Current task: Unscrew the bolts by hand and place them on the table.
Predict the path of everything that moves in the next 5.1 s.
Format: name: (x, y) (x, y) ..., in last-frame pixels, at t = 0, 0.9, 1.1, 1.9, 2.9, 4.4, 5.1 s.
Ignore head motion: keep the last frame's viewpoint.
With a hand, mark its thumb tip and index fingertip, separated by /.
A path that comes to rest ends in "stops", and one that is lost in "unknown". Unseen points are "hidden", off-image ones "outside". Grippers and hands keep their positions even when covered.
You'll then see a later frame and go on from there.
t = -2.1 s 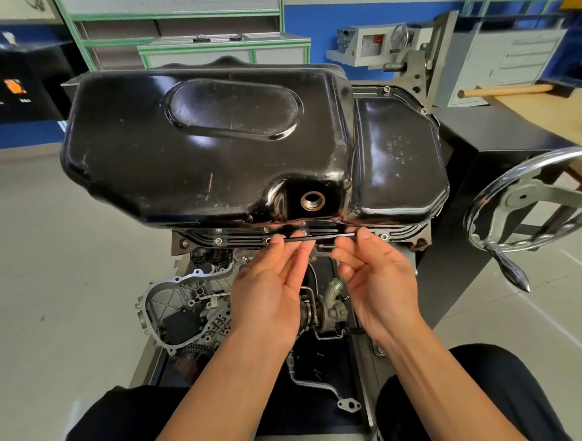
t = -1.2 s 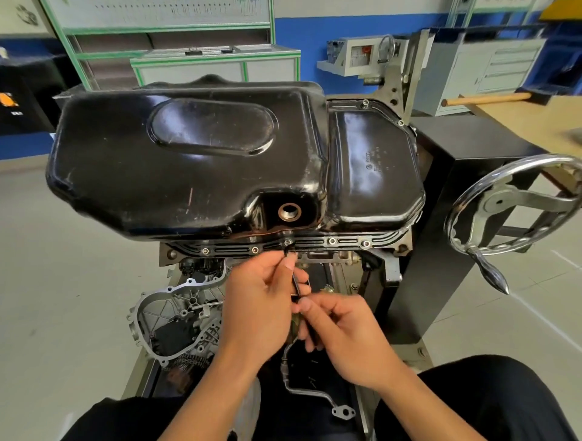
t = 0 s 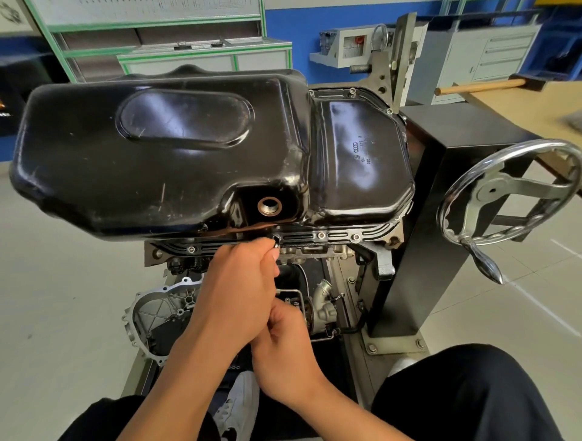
black L-shaped hex key: (276, 247) (287, 275) (289, 273) (283, 271) (320, 243) (325, 278) (371, 232)
left hand: (272, 245)/(275, 272) (280, 244)/(293, 260) (279, 244)/(295, 250) (276, 238)/(292, 248) (283, 235)/(300, 234) (323, 237)/(327, 269) (336, 227)/(350, 232)
right hand: (250, 311)/(245, 333) (290, 300)/(293, 335) (295, 299)/(300, 329) (287, 296)/(279, 323) (367, 241)/(353, 237) (307, 295)/(301, 320) (418, 218)/(408, 225)

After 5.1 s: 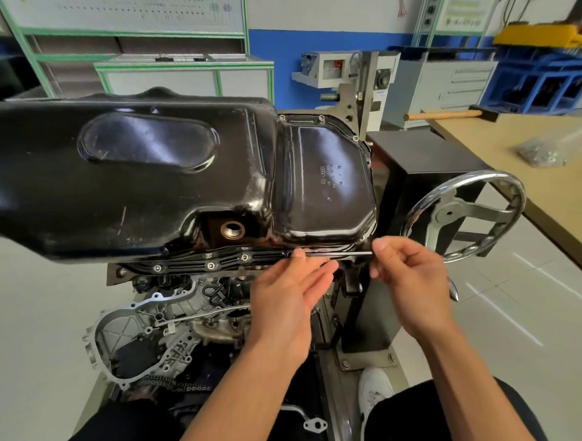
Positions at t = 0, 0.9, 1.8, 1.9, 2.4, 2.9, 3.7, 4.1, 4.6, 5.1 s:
black L-shaped hex key: (336, 254) (341, 304) (318, 301) (324, 302) (330, 261) (362, 261) (375, 242) (370, 242) (370, 243) (391, 270)
left hand: (304, 248)/(317, 253) (338, 270)/(347, 296) (325, 257)/(326, 286) (331, 260)/(331, 289) (328, 263)/(341, 281) (340, 252)/(353, 258) (375, 246)/(392, 266) (372, 244)/(386, 266) (367, 247)/(389, 261) (372, 244)/(397, 246)
right hand: (379, 241)/(370, 247) (336, 321)/(338, 349) (307, 311)/(300, 342) (313, 312)/(303, 344) (319, 314)/(317, 347) (383, 262)/(379, 264) (385, 300)/(384, 327) (376, 292)/(372, 324) (368, 303)/(365, 330) (393, 288)/(407, 311)

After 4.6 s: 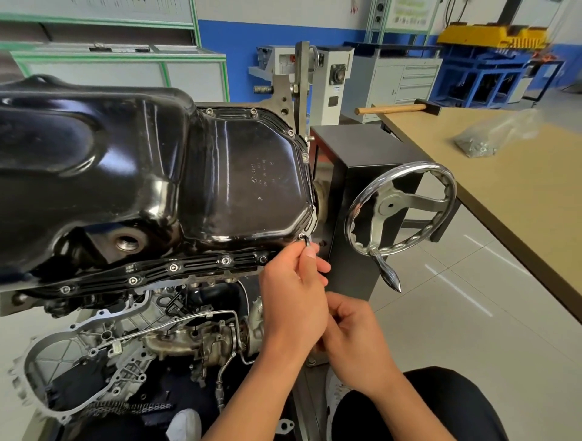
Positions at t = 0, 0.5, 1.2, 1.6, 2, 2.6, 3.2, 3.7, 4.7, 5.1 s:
black L-shaped hex key: (308, 242) (331, 268) (342, 205) (312, 157) (313, 11) (315, 90) (313, 95) (297, 119) (289, 114) (301, 95)
left hand: (306, 246)/(327, 258) (311, 242)/(334, 243) (340, 211)/(353, 206) (350, 142)/(345, 126) (334, 42)/(332, 32) (307, 46)/(340, 24) (335, 65)/(328, 62) (329, 78)/(343, 95) (343, 65)/(295, 61) (327, 51)/(331, 69)
right hand: (309, 304)/(308, 332) (334, 286)/(350, 307) (343, 191)/(328, 188) (353, 157)/(346, 164) (301, 81)/(317, 102) (290, 108)/(290, 129) (296, 103)/(305, 120) (299, 108)/(298, 130) (291, 95)/(291, 109) (298, 95)/(299, 113)

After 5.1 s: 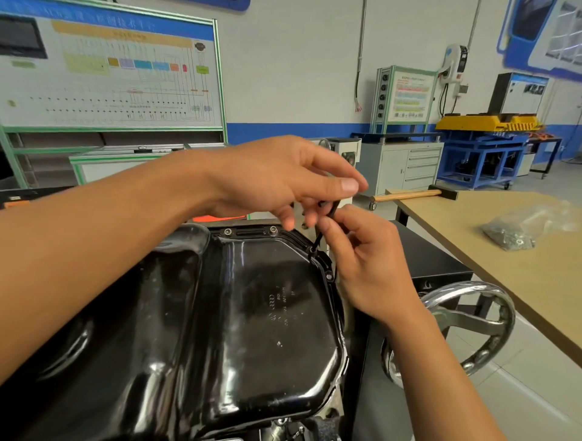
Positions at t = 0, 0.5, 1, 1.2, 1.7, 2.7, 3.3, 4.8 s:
black L-shaped hex key: (326, 223) (324, 213) (324, 238) (325, 213) (341, 204) (351, 202) (342, 195) (332, 185)
left hand: (355, 189)/(358, 198) (339, 180)/(328, 197) (356, 196)/(354, 210) (358, 185)/(330, 204) (348, 190)/(361, 209) (365, 214)/(357, 208) (349, 175)/(355, 200) (340, 151)/(343, 188)
right hand: (322, 218)/(323, 237) (312, 223)/(318, 243) (330, 220)/(335, 243) (315, 223)/(318, 241) (323, 222)/(325, 243) (322, 222)/(329, 246) (317, 225)/(316, 233) (315, 226)/(308, 237)

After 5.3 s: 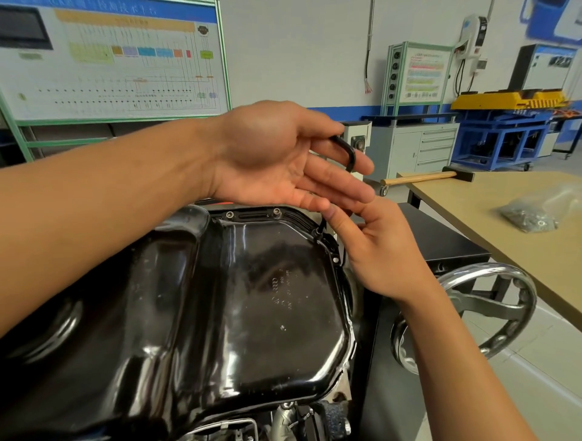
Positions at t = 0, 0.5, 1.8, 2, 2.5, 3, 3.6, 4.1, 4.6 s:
black L-shaped hex key: (349, 167) (332, 173) (344, 172) (344, 187) (338, 192) (340, 185) (340, 192) (338, 193) (338, 188)
left hand: (340, 134)/(366, 176) (362, 141)/(341, 173) (359, 173)/(340, 191) (361, 185)/(352, 190) (355, 190)/(364, 188) (364, 203)/(358, 193) (363, 192)/(369, 184) (349, 192)/(367, 188) (351, 199)/(332, 187)
right hand: (326, 204)/(307, 190) (316, 206)/(315, 223) (314, 206)/(323, 213) (320, 202)/(329, 225) (321, 206)/(325, 225) (323, 201)/(324, 214) (319, 207)/(328, 207) (328, 204)/(322, 212) (323, 206)/(330, 207)

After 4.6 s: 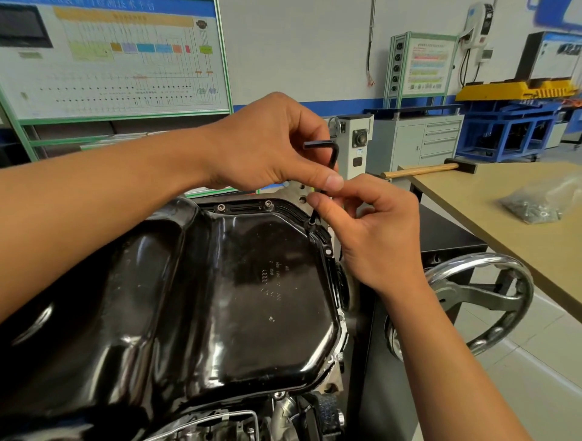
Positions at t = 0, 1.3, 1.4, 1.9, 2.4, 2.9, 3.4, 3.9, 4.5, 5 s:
left hand: (340, 188)/(322, 176) (337, 167)/(354, 165) (338, 170)/(349, 168) (342, 171)/(352, 161) (341, 175)/(339, 168) (339, 167)/(349, 163) (343, 178)/(349, 168) (349, 181)/(339, 172) (344, 180)/(336, 168) (345, 173)/(348, 165)
right hand: (313, 196)/(320, 197) (319, 192)/(318, 201) (317, 193)/(319, 201) (313, 198)/(309, 206) (310, 192)/(313, 188) (321, 188)/(307, 194) (317, 186)/(307, 186) (314, 188)/(318, 173) (315, 190)/(318, 177) (322, 192)/(315, 188)

